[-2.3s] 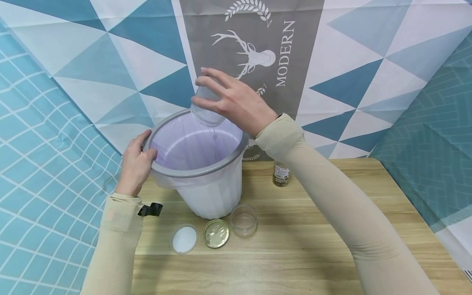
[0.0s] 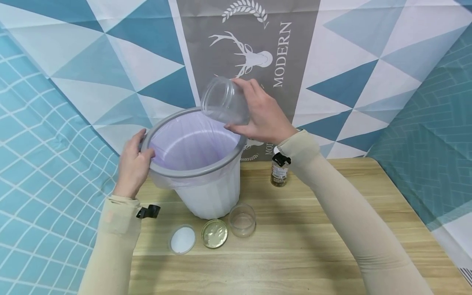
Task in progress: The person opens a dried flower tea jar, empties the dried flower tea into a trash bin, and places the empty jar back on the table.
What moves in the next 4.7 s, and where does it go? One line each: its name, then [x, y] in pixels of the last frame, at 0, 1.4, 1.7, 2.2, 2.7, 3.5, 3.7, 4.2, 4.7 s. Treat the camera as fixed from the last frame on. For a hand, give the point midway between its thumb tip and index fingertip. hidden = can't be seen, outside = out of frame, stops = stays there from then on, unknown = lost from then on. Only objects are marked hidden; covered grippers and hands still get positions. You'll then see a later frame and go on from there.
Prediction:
short clear plastic jar: [226, 102] [263, 126] [270, 136] [277, 159] [273, 189] [268, 213] stops
left hand: [140, 137] [240, 151] [248, 161] [260, 184] [255, 207] [253, 219] [253, 219] [252, 217] [254, 199]
right hand: [224, 103] [257, 125] [264, 137] [272, 160] [269, 190] [266, 215] [266, 216] [268, 213] [292, 178]

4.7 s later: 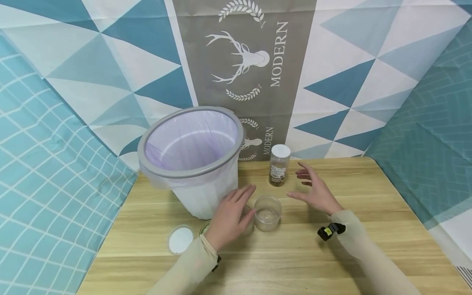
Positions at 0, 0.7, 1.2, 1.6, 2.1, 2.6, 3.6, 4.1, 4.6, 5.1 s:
tall labeled flower tea jar: [279, 167] [278, 166] [277, 167] [277, 172] [284, 170] [296, 168] [274, 208] [276, 211] [275, 215] [278, 217]
white-topped tea jar lid: [280, 151] [281, 151] [280, 153] [279, 156] [284, 151] [295, 146] [262, 198] [261, 203] [262, 207] [264, 209]
left hand: [252, 199] [263, 178] [264, 176] [263, 174] [263, 172] [264, 174] [261, 194] [265, 202] [265, 206] [266, 208]
right hand: [290, 178] [276, 161] [270, 165] [270, 169] [275, 167] [284, 163] [263, 213] [260, 215] [260, 219] [260, 221]

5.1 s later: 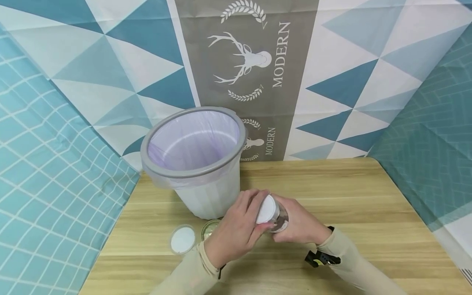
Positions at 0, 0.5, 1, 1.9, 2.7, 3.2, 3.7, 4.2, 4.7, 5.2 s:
left hand: [267, 208] [270, 211] [265, 211] [265, 201] [260, 207] [258, 207] [264, 206] [256, 213] [265, 211] [261, 211]

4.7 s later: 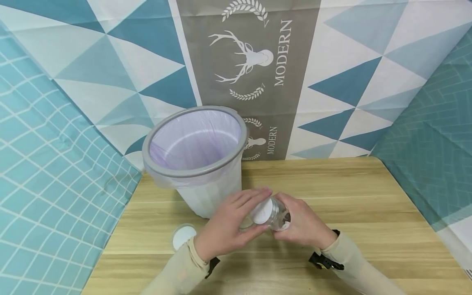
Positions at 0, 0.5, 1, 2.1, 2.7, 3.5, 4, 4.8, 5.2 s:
white-topped tea jar lid: [263, 210] [265, 207] [264, 210] [265, 216] [261, 212] [262, 211] [257, 210] [253, 206] [253, 206]
left hand: [266, 211] [262, 211] [268, 213] [273, 214] [269, 209] [270, 208] [265, 206] [259, 202] [257, 202]

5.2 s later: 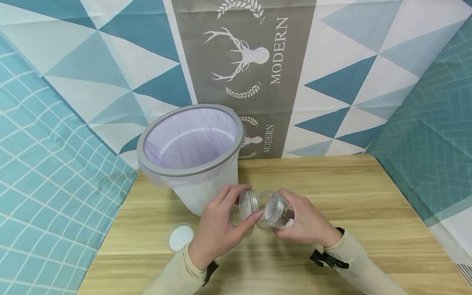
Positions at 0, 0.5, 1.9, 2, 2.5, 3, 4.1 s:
tall labeled flower tea jar: [280, 211] [277, 209] [282, 202] [282, 202] [286, 198] [286, 198] [290, 195]
white-topped tea jar lid: [249, 205] [246, 209] [161, 214] [156, 213] [143, 204] [155, 207] [163, 213]
left hand: [254, 201] [249, 207] [155, 214] [148, 211] [137, 203] [150, 204] [157, 211]
right hand: [268, 220] [269, 217] [272, 210] [273, 209] [276, 204] [275, 204] [279, 202]

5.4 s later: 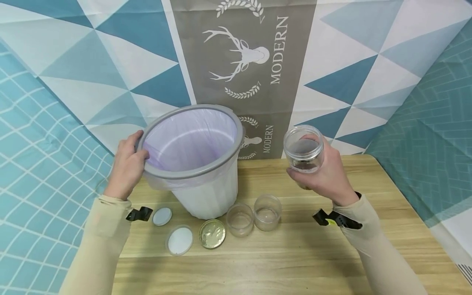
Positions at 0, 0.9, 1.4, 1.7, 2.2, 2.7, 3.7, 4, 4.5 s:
tall labeled flower tea jar: [305, 152] [250, 95] [232, 97] [234, 99] [234, 94] [233, 91] [235, 81] stops
right hand: [290, 155] [247, 101] [228, 100] [225, 99] [218, 92] [218, 86] [218, 71] [216, 72] [213, 74]

